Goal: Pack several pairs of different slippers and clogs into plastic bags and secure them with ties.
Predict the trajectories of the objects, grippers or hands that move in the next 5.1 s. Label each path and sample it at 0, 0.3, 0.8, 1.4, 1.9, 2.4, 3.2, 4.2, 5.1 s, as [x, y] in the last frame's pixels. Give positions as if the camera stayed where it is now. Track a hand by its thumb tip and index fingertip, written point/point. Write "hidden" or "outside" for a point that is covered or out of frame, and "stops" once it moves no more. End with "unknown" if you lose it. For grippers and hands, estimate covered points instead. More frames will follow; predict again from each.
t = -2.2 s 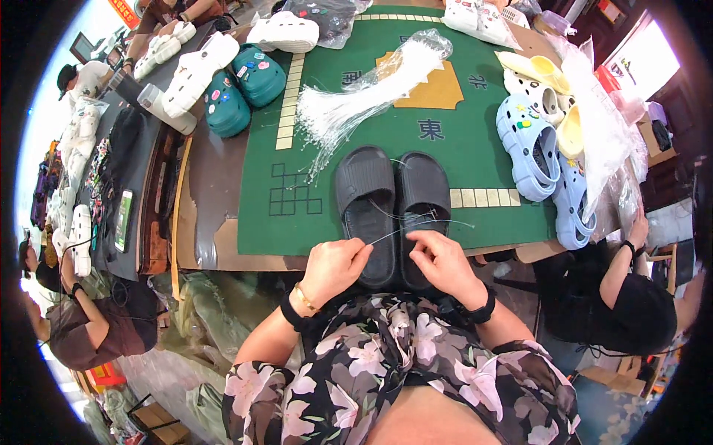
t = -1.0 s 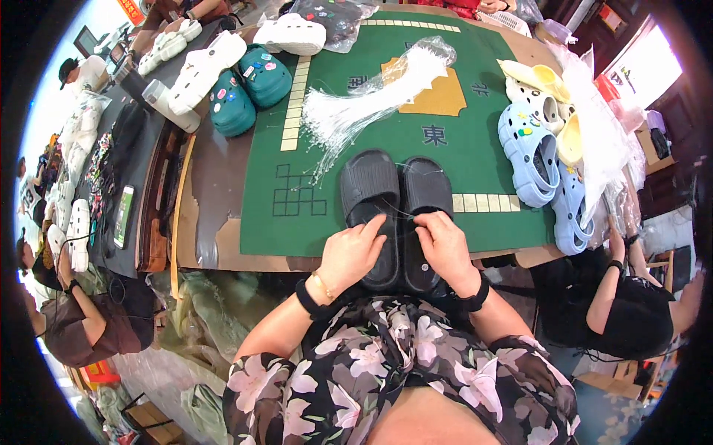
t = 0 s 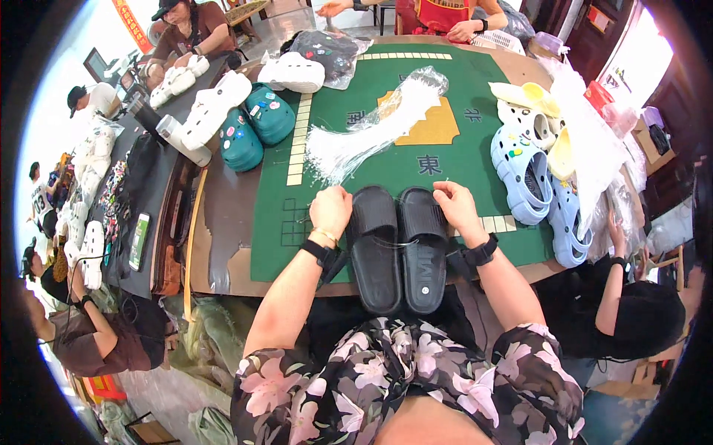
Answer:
black slide slipper: [374, 248] [381, 252] [379, 261] [379, 261] [379, 261] [379, 261] [379, 261] [372, 256] [441, 164]
black slide slipper with sticker: [423, 248] [424, 251] [421, 258] [421, 258] [421, 258] [421, 258] [421, 258] [421, 240] [484, 164]
thin plastic loop tie: [397, 244] [395, 222] [392, 227] [390, 230] [390, 231] [390, 231] [388, 230] [392, 254] [463, 162]
left hand: [349, 195]/[343, 198] [379, 201]/[377, 201] [381, 210]/[383, 202] [379, 211]/[380, 198] [380, 212]/[381, 199] [382, 214]/[383, 201] [380, 213]/[378, 208] [289, 226]/[281, 214] [279, 205]/[268, 192]
right hand: [435, 192]/[436, 186] [416, 199]/[413, 192] [397, 207]/[397, 203] [397, 209]/[395, 205] [396, 210]/[392, 207] [394, 214]/[393, 210] [392, 212]/[394, 212] [409, 257]/[417, 257] [434, 221]/[449, 224]

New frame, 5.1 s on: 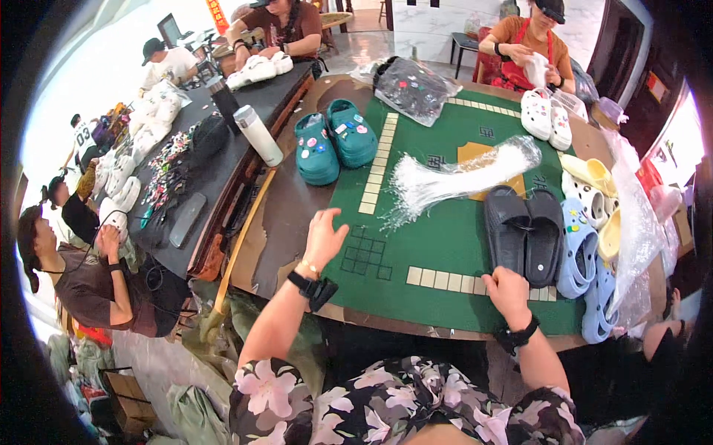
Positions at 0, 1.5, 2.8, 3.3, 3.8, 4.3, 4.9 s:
teal clog with charms: [315, 149] [379, 209] [386, 264] stops
teal clog with charms: [351, 133] [382, 150] [440, 232] [440, 232] [440, 232] [440, 232] [439, 249]
crumpled clear plastic bag: hidden [395, 161] [477, 235] [482, 245] [598, 208] hidden hidden
left hand: [344, 227]/[336, 212] [366, 186]/[365, 186] [368, 259]/[383, 230] [373, 259]/[384, 230] [379, 258]/[391, 229] [385, 261]/[365, 224] [373, 286]/[360, 250]
right hand: [486, 278]/[498, 283] [459, 302]/[470, 309] [498, 260]/[501, 256] [510, 264]/[508, 265] [624, 225]/[621, 222] [481, 270]/[487, 241] [455, 297]/[464, 285]

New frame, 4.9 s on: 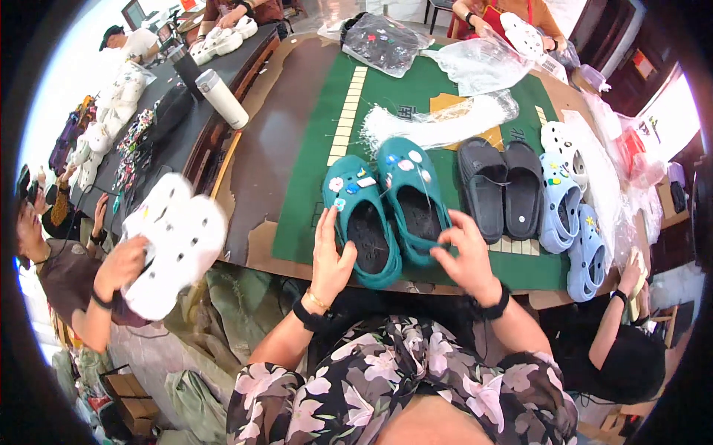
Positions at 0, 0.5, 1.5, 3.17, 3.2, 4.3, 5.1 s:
teal clog with charms: [362, 220] [381, 227] [380, 226] [378, 224] [377, 223] [388, 214] [388, 214]
teal clog with charms: [414, 200] [436, 225] stops
thin plastic loop tie: hidden hidden hidden [411, 293] [410, 290] [454, 269] [401, 308]
left hand: [348, 244]/[331, 207] [363, 234]/[353, 208] [346, 161]/[346, 160] [376, 265]/[374, 256] [377, 262]/[375, 254] [383, 218]/[384, 225] [442, 244]/[436, 243]
right hand: [434, 252]/[443, 239] [450, 283]/[460, 275] [452, 283]/[458, 261] [435, 302]/[436, 301] [428, 299]/[430, 297] [494, 276]/[493, 274] [430, 308]/[425, 302]

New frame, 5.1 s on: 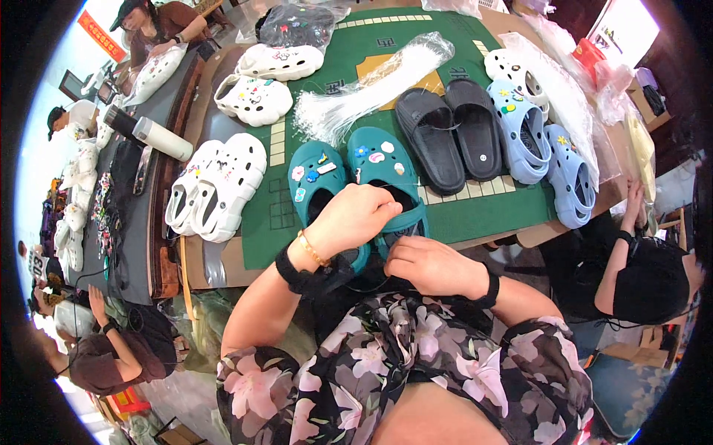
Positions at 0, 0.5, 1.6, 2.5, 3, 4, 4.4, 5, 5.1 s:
teal clog with charms: [323, 195] [323, 195] [323, 195] [323, 195] [323, 195] [323, 195] [323, 195] [355, 217] [396, 207]
teal clog with charms: [389, 187] [389, 181] [382, 184] [382, 184] [382, 184] [382, 184] [382, 184] [398, 161] [428, 145]
thin plastic loop tie: [373, 286] [375, 274] [361, 203] [364, 204] [364, 207] [371, 210] [355, 204] hidden hidden
left hand: [395, 208]/[390, 208] [402, 209]/[401, 208] [344, 200]/[346, 204] [352, 203]/[358, 208] [354, 206]/[359, 210] [365, 211]/[366, 218] [264, 199]/[248, 182] [197, 230]/[196, 205] [206, 236]/[205, 207]
right hand: [404, 278]/[395, 273] [403, 266]/[395, 263] [374, 209]/[372, 200] [373, 208]/[372, 201] [372, 209]/[372, 204] [373, 214]/[374, 211] [386, 233]/[381, 201] [401, 210]/[397, 194] [445, 173]/[441, 156]

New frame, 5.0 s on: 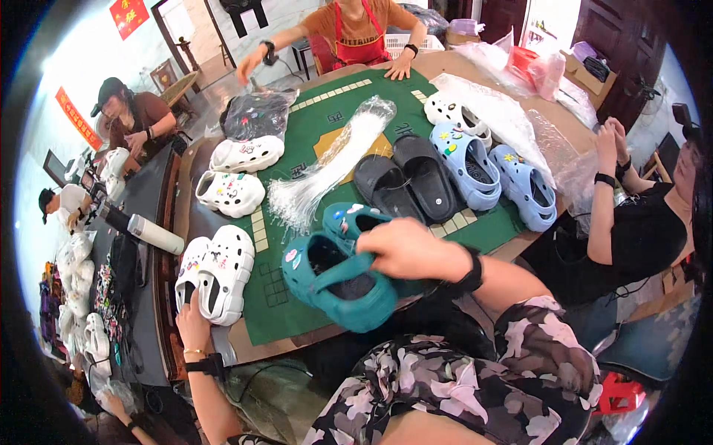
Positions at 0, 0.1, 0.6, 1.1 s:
teal clog with charms: [336, 281] [366, 265] [413, 113] [389, 127]
teal clog with charms: [362, 226] [381, 207] [436, 85] [439, 104]
white clog with charms: [194, 270] [194, 270] [202, 283] [231, 326]
left hand: [201, 315]/[196, 293] [210, 320]/[205, 294] [222, 319]/[217, 308] [224, 309]/[214, 298]
right hand: [373, 267]/[366, 254] [399, 227]/[391, 214] [443, 101]/[437, 98] [429, 120]/[427, 103]

